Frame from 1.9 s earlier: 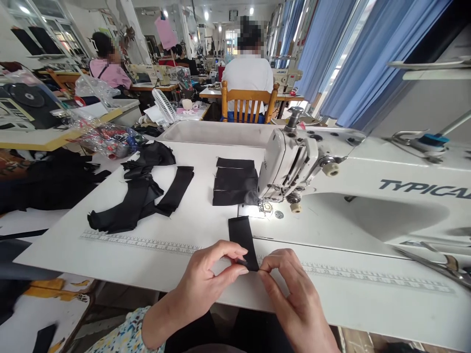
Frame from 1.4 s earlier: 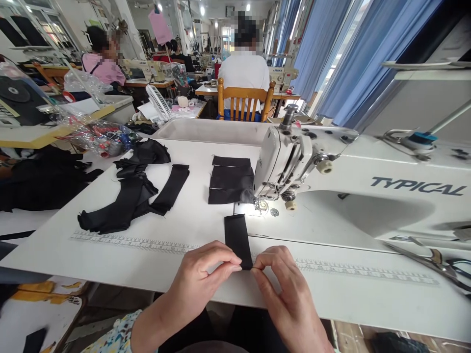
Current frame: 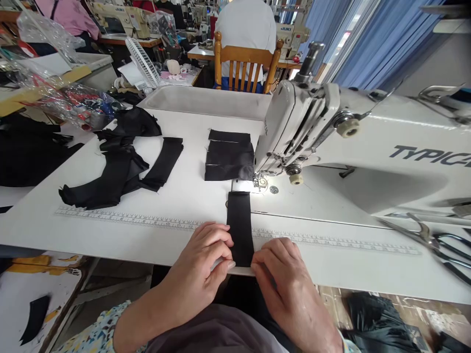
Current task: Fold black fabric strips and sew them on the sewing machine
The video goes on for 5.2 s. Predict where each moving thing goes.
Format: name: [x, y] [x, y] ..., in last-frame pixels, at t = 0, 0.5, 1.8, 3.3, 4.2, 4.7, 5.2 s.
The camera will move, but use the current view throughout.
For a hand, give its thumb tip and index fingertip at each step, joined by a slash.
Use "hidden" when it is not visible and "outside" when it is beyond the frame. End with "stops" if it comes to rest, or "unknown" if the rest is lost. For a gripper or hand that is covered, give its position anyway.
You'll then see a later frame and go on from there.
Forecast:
black fabric strip: [240, 228] [239, 228] [233, 227] [223, 200] [227, 191] stops
left hand: [228, 257]/[231, 270] [227, 255]/[225, 267] [227, 265]/[238, 275] [255, 210]/[258, 216] [257, 192]/[255, 200] [258, 190]/[257, 196] [256, 190]/[257, 196]
right hand: [259, 263]/[256, 275] [259, 260]/[260, 272] [262, 256]/[258, 262] [272, 227]/[258, 216] [270, 199]/[256, 189] [269, 196]/[256, 184] [268, 195]/[256, 184]

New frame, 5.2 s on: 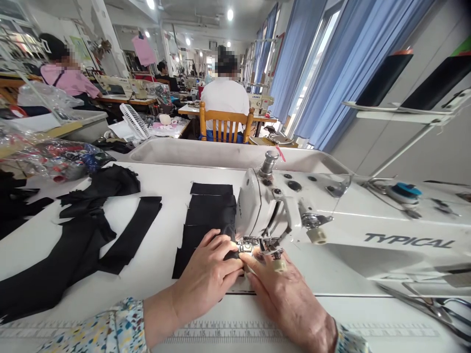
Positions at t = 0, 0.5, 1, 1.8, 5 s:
black fabric strip: [206, 265] [205, 262] [205, 261] [206, 254] [207, 239]
left hand: [240, 263]/[242, 270] [240, 262]/[243, 266] [237, 278]/[243, 286] [229, 266]/[242, 268] [126, 258]/[107, 254]
right hand: [254, 270]/[240, 255] [252, 267]/[241, 256] [257, 289]/[239, 277] [261, 282]/[242, 263] [173, 310]/[159, 290]

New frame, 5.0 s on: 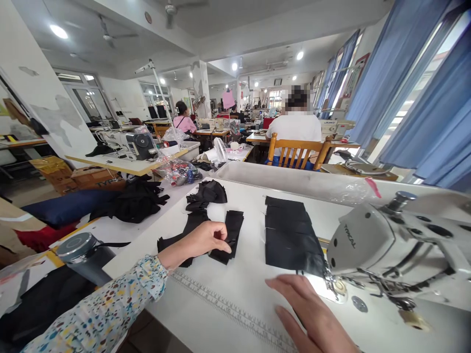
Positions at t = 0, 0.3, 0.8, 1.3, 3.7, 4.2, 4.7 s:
black fabric strip: [229, 235] [229, 236] [196, 153] outside outside outside outside
left hand: [231, 250]/[219, 243] [234, 260]/[225, 251] [202, 157]/[198, 152] outside/[324, 337] outside outside outside
right hand: [280, 307]/[265, 285] [242, 269]/[228, 258] [237, 270]/[225, 256] outside/[304, 347] outside outside outside

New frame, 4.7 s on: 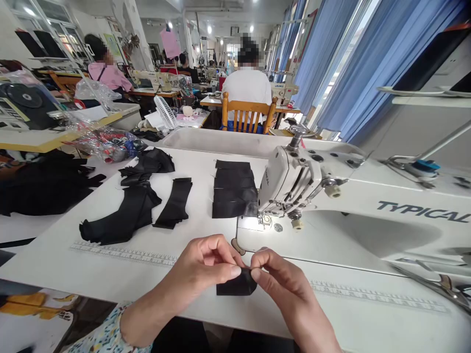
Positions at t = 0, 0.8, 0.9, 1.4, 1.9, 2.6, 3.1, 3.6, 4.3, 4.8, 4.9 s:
black fabric strip: [237, 281] [224, 267] [224, 267] [221, 255] [226, 251] [235, 261] [232, 259] [232, 258] [228, 259] [218, 261] [218, 260]
left hand: [239, 271]/[229, 273] [224, 252]/[217, 256] [223, 252]/[215, 255] [215, 228]/[214, 237] [219, 279]/[221, 292] [227, 290]/[228, 306] [225, 292]/[229, 302] [224, 295]/[244, 304] [238, 290]/[231, 310] [239, 295]/[240, 313] [240, 293]/[243, 307]
right hand: [253, 265]/[255, 281] [243, 246]/[245, 259] [241, 246]/[243, 260] [234, 227]/[236, 240] [246, 274]/[244, 286] [257, 290]/[259, 304] [258, 289]/[259, 301] [261, 288]/[258, 295] [260, 287]/[256, 294] [258, 282]/[255, 286] [260, 279]/[255, 279]

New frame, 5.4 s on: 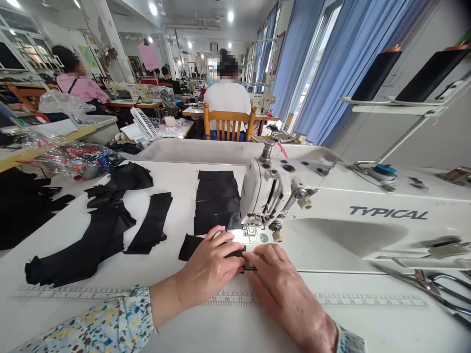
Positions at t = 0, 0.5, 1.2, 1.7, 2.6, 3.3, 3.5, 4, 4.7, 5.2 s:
black fabric strip: [210, 252] [210, 252] [211, 250] [215, 246] stops
left hand: [241, 258]/[242, 268] [240, 256]/[240, 266] [241, 249]/[242, 258] [243, 242]/[247, 249] [243, 242]/[247, 248] [242, 240]/[247, 247] [242, 241]/[247, 247] [242, 249]/[244, 256] [236, 243]/[248, 251] [237, 243]/[248, 249]
right hand: [255, 272]/[245, 268] [258, 263]/[245, 260] [257, 255]/[244, 246] [257, 248]/[245, 237] [254, 248]/[245, 240] [254, 249]/[244, 237] [254, 249]/[245, 237] [257, 255]/[246, 255] [259, 252]/[252, 261] [259, 259]/[246, 253]

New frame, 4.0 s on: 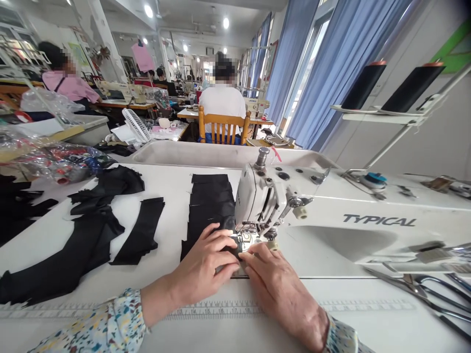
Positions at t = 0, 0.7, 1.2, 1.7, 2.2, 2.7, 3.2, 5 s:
black fabric strip: [209, 254] [209, 251] [210, 251] [210, 251] [211, 250] [210, 243] [210, 241] [210, 229]
left hand: [236, 257]/[238, 265] [231, 251]/[243, 259] [231, 251]/[242, 257] [231, 259]/[247, 260] [226, 255]/[246, 254] [230, 251]/[243, 248] [232, 247]/[242, 245] [196, 195]/[202, 195]
right hand: [251, 263]/[240, 263] [254, 260]/[246, 270] [254, 267]/[240, 261] [256, 273]/[242, 264] [257, 271]/[239, 255] [255, 261]/[240, 247] [252, 261]/[240, 244] unknown

